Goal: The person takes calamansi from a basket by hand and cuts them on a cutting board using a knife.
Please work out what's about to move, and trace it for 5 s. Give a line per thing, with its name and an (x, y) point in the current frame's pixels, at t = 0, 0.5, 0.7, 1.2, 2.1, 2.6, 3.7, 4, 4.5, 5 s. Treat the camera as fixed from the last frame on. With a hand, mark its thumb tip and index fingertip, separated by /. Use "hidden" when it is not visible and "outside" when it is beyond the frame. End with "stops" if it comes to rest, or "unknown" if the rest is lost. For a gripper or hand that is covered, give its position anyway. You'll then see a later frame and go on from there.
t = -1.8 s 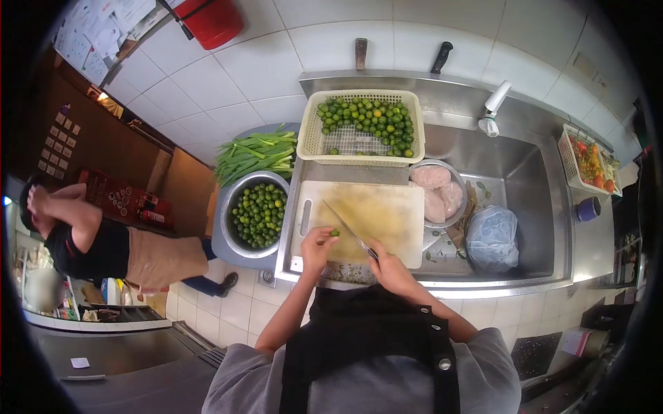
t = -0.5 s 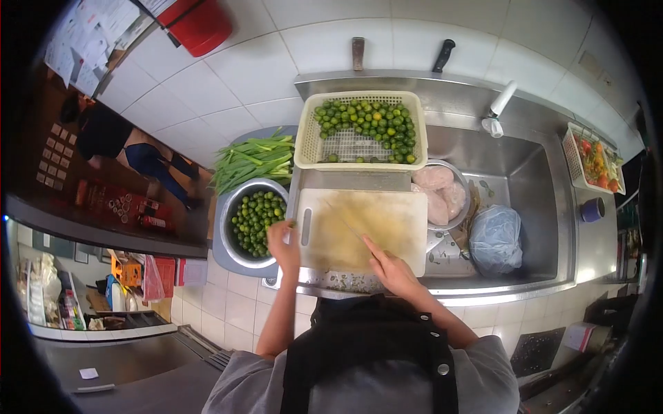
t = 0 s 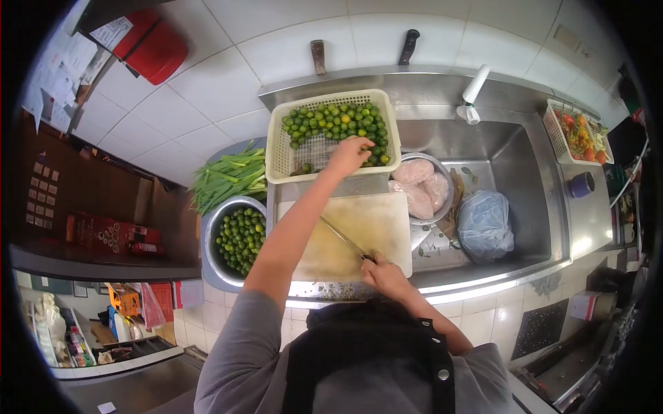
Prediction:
kitchen knife with black handle: (348, 240) (350, 240) (347, 239) (346, 241) (343, 238) (333, 247) (319, 244) (343, 233) (349, 231) (363, 237)
green calamansi: hidden (361, 162) (329, 193) (307, 243) (301, 254) (320, 249) (321, 249) hidden hidden hidden
left hand: (371, 152)/(371, 144) (358, 166)/(362, 147) (324, 196)/(327, 180) (304, 245)/(307, 229) (304, 256)/(305, 250) (324, 254)/(318, 240) (324, 252)/(318, 246) (246, 243)/(238, 237) (338, 266)/(361, 250) (387, 157)/(388, 147)
right hand: (366, 271)/(367, 267) (361, 268)/(367, 265) (359, 268)/(365, 265) (360, 268)/(359, 263) (361, 267)/(359, 262) (358, 274)/(353, 250) (344, 267)/(335, 246) (365, 261)/(359, 238) (373, 260)/(368, 239) (375, 257)/(374, 234)

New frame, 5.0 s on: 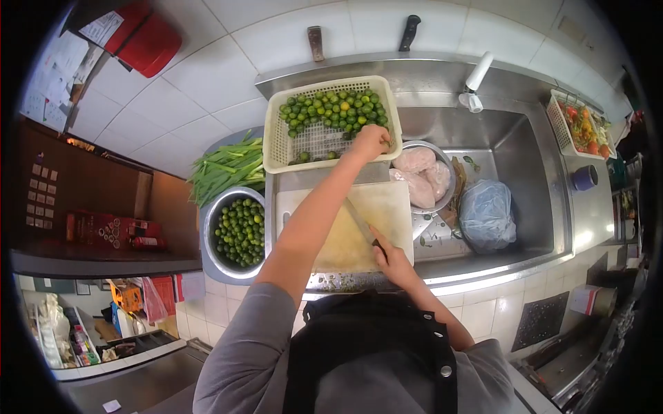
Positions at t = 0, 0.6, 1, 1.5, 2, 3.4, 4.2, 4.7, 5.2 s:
kitchen knife with black handle: (364, 228) (347, 228) (341, 245) (330, 235) (341, 225) (346, 224) (348, 225) (347, 225) (345, 234)
green calamansi: (384, 144) (324, 228) (327, 235) (328, 234) hidden hidden hidden hidden hidden
green calamansi: hidden hidden hidden hidden hidden (315, 186) (312, 231) (312, 237) (330, 232)
left hand: (388, 145)/(388, 135) (325, 233)/(320, 222) (327, 237)/(323, 229) (326, 237)/(323, 230) (278, 231)/(273, 225) (312, 187)/(316, 175) (315, 231)/(315, 225) (317, 239)/(317, 232) (332, 237)/(328, 225)
right hand: (376, 248)/(375, 224) (369, 256)/(364, 234) (364, 271)/(358, 248) (358, 264)/(350, 241) (364, 254)/(357, 232) (368, 251)/(362, 228) (369, 253)/(364, 231) (369, 254)/(362, 232) (367, 263)/(361, 238)

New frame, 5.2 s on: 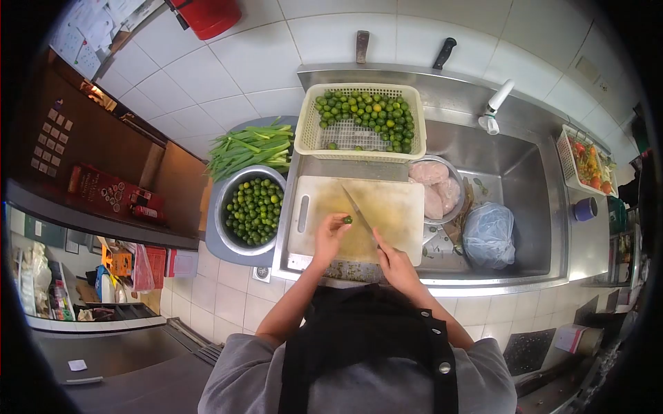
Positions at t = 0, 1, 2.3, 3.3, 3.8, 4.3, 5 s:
kitchen knife with black handle: (364, 219) (350, 214) (376, 209) (373, 213) (375, 212) (365, 225) (359, 217)
green calamansi: hidden hidden (357, 112) (345, 225) (348, 224) (351, 221) (354, 218)
left hand: (348, 224)/(346, 212) (350, 224)/(347, 215) (359, 116)/(358, 107) (350, 227)/(346, 220) (353, 227)/(348, 221) (351, 224)/(349, 215) (354, 221)/(353, 213)
right hand: (380, 251)/(379, 225) (369, 246)/(365, 222) (391, 241)/(391, 217) (390, 244)/(389, 220) (390, 244)/(389, 220) (384, 256)/(381, 232) (377, 246)/(374, 222)

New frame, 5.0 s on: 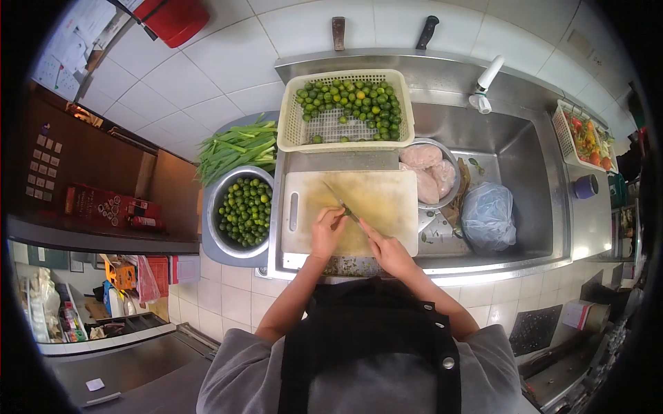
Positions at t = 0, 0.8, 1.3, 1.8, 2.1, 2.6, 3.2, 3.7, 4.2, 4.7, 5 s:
kitchen knife with black handle: (349, 211) (367, 204) (367, 203) (370, 199) (372, 195) (372, 198) (371, 197) (371, 199) (366, 210) (361, 214) (361, 216)
green calamansi: hidden hidden hidden hidden (383, 100) (373, 138) (343, 213) (348, 217) (347, 215) stops
left hand: (345, 215)/(343, 207) (196, 233)/(188, 223) outside (361, 174)/(360, 169) (387, 100)/(388, 94) (373, 146)/(373, 128) (346, 218)/(339, 211) (350, 221)/(345, 214) (350, 217)/(351, 210) (350, 214)/(346, 206) (350, 213)/(344, 205)
right hand: (370, 240)/(365, 216) (385, 229)/(386, 204) (385, 227)/(385, 209) (387, 227)/(387, 208) (387, 225)/(389, 206) (386, 224)/(388, 207) (387, 225)/(388, 206) (387, 226)/(389, 207) (380, 238)/(381, 219) (379, 249)/(376, 222) (382, 251)/(378, 224)

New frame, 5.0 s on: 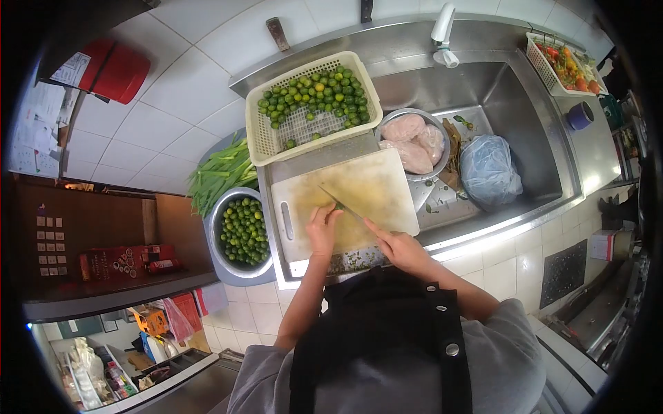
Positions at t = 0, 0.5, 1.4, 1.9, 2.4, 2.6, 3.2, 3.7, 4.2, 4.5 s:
kitchen knife with black handle: (349, 210) (335, 203) (353, 191) (355, 190) (353, 195) (345, 210) (343, 220) (334, 211) (359, 196) (363, 194)
green calamansi: hidden hidden hidden (270, 113) (323, 213) (332, 216) (334, 215) (329, 217) (248, 219) hidden
left hand: (340, 209)/(332, 202) (340, 209)/(332, 204) (267, 107)/(264, 97) (274, 115)/(265, 111) (325, 214)/(318, 212) (336, 219)/(330, 209) (332, 219)/(329, 212) (328, 221)/(322, 215) (254, 204)/(245, 198) (298, 123)/(298, 111)
right hand: (379, 240)/(368, 214) (362, 227)/(350, 206) (377, 215)/(368, 191) (378, 213)/(369, 189) (378, 218)/(368, 195) (374, 235)/(364, 213) (372, 247)/(361, 225) (361, 236)/(350, 213) (386, 222)/(378, 199) (385, 220)/(379, 196)

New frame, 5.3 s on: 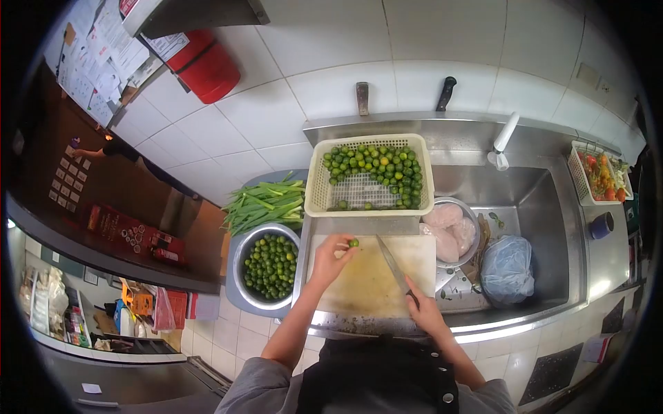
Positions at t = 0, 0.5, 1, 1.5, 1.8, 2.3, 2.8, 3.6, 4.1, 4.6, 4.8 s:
kitchen knife with black handle: (397, 271) (397, 273) (395, 273) (391, 274) (391, 273) (390, 274) (390, 274) (376, 282) (369, 275) (366, 271) (385, 270)
green calamansi: (353, 243) (353, 271) (362, 270) (359, 271) (364, 275) (363, 274) (362, 275) (367, 274) (366, 274) (356, 271) (287, 267)
left hand: (356, 247)/(351, 237) (356, 276)/(349, 272) (364, 273)/(360, 265) (363, 276)/(356, 270) (365, 278)/(360, 270) (363, 277)/(358, 271) (362, 279)/(360, 272) (366, 276)/(364, 268) (365, 276)/(362, 268) (353, 273)/(350, 267) (294, 259)/(288, 253)
right hand: (408, 298)/(408, 275) (408, 298)/(409, 275) (406, 300)/(407, 277) (402, 300)/(403, 277) (402, 300)/(403, 277) (402, 300)/(403, 277) (402, 299)/(403, 277) (393, 312)/(392, 288) (384, 303)/(384, 279) (383, 297)/(381, 273) (397, 296)/(398, 272)

